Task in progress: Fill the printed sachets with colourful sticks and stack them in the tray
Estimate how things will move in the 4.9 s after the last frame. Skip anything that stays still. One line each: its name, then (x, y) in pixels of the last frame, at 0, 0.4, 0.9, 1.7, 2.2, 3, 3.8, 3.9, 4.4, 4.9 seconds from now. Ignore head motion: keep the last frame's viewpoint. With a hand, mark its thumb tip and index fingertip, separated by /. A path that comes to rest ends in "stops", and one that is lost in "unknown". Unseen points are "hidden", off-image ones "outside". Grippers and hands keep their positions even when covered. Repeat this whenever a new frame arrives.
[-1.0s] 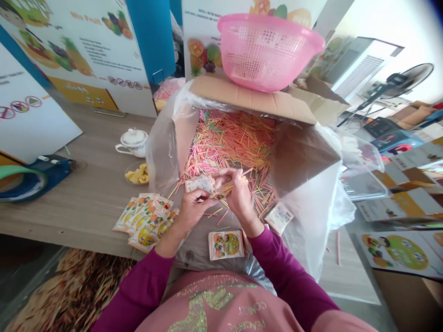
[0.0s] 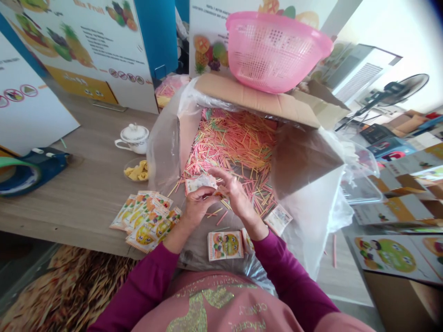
printed fruit sachet: (211, 196) (206, 189) (211, 204) (215, 208) (215, 206) (207, 208) (159, 223) (161, 222) (154, 226) (154, 226)
few colourful sticks: hidden hidden hidden (233, 189) (232, 199) hidden hidden hidden hidden hidden
left hand: (222, 197)/(218, 194) (209, 195)/(205, 190) (209, 211)/(207, 207) (217, 215)/(210, 214) (224, 211)/(220, 208) (214, 210)/(212, 209) (165, 222)/(168, 212) (165, 222)/(167, 211) (204, 196)/(206, 195) (203, 195)/(205, 195)
right hand: (229, 179)/(207, 171) (230, 187)/(235, 192) (231, 199)/(228, 198) (237, 190)/(232, 189) (233, 197)/(235, 175) (207, 219)/(200, 195) (228, 173)/(227, 171) (225, 171)/(224, 167) (213, 169)/(210, 166) (226, 165)/(223, 159)

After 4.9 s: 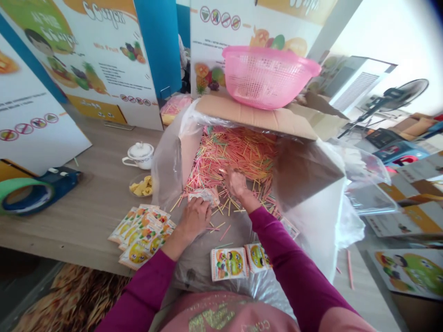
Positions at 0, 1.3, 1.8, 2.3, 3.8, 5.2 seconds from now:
printed fruit sachet: (204, 196) (206, 197) (217, 204) (219, 209) (200, 241) (176, 262)
bunch of colourful sticks: (224, 173) (236, 187) (241, 194) (227, 203) hidden hidden
left hand: (207, 209)/(208, 209) (202, 205)/(203, 211) (222, 208)/(217, 209) (228, 214)/(225, 209) (197, 243)/(203, 241) (200, 220)/(201, 219)
right hand: (229, 177)/(225, 172) (231, 186)/(230, 191) (249, 175)/(223, 188) (221, 199)/(210, 196) unknown

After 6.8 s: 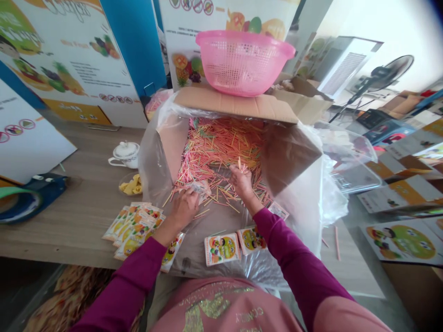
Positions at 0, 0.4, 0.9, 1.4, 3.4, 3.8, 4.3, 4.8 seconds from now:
printed fruit sachet: (197, 190) (196, 191) (196, 192) (195, 194) (176, 247) stops
bunch of colourful sticks: (239, 167) (225, 177) (224, 180) (222, 182) hidden hidden hidden hidden
bunch of colourful sticks: hidden hidden hidden hidden hidden hidden (226, 170) (218, 186)
right hand: (229, 166)/(232, 171) (218, 178)/(226, 186) unknown

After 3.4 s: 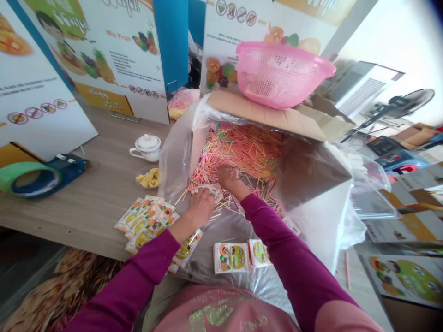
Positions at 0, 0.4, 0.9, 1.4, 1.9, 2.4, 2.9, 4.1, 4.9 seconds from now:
printed fruit sachet: hidden (208, 191) (208, 191) (208, 191) (208, 192) (208, 193) (208, 193) (215, 208) (216, 210)
bunch of colourful sticks: hidden hidden (243, 176) (231, 191) (252, 179) (256, 181) (249, 186) (252, 191) (232, 202)
left hand: (212, 203)/(211, 202) (212, 207)/(213, 204) (210, 205)/(210, 205) (210, 204)/(209, 206) (202, 200)/(205, 204) (201, 198)/(202, 203) (198, 201)/(202, 202) (222, 213)/(216, 215) (222, 216)/(216, 216)

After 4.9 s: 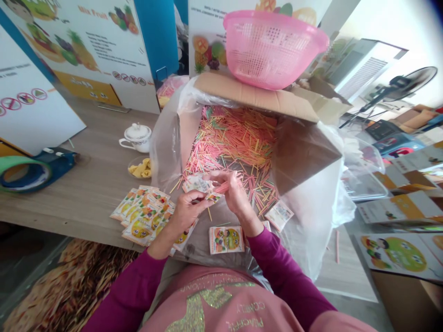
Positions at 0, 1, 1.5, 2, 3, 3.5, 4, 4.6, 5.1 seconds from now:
printed fruit sachet: (208, 196) (188, 228) (189, 233) stops
bunch of colourful sticks: hidden hidden hidden hidden (237, 171) (234, 178) (235, 173) (232, 178) (255, 162)
left hand: (214, 202)/(209, 202) (185, 226)/(191, 219) (204, 192)/(205, 192) (203, 192)/(201, 188) (204, 191)/(201, 194) (200, 187)/(201, 189) (201, 189)/(198, 194) (192, 186)/(195, 191) (207, 186)/(206, 190)
right hand: (235, 171)/(207, 178) (258, 183)/(246, 180) (229, 170)/(227, 172) (210, 164)/(210, 159) (231, 168)/(233, 173) (224, 176)/(221, 170) (230, 169)/(225, 170) (225, 174)/(225, 180) (252, 153)/(246, 154)

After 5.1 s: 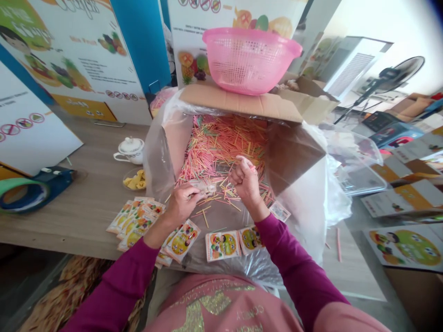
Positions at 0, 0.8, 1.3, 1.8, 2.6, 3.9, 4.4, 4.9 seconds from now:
printed fruit sachet: (201, 192) (208, 200) (206, 203) (204, 206) (209, 219) (183, 242) stops
bunch of colourful sticks: (244, 166) (227, 183) (216, 192) (211, 198) hidden hidden hidden hidden
left hand: (201, 193)/(200, 197) (213, 204)/(210, 204) (210, 207)/(208, 211) (210, 213)/(205, 215) (219, 226)/(219, 224) (199, 203)/(198, 200) (196, 203)/(198, 201) (195, 202)/(199, 201)
right hand: (240, 157)/(236, 159) (229, 166)/(212, 173) (220, 173)/(207, 188) (219, 177)/(200, 190) (205, 208)/(191, 203) (222, 186)/(222, 174) (232, 186)/(230, 186) (216, 181)/(215, 175)

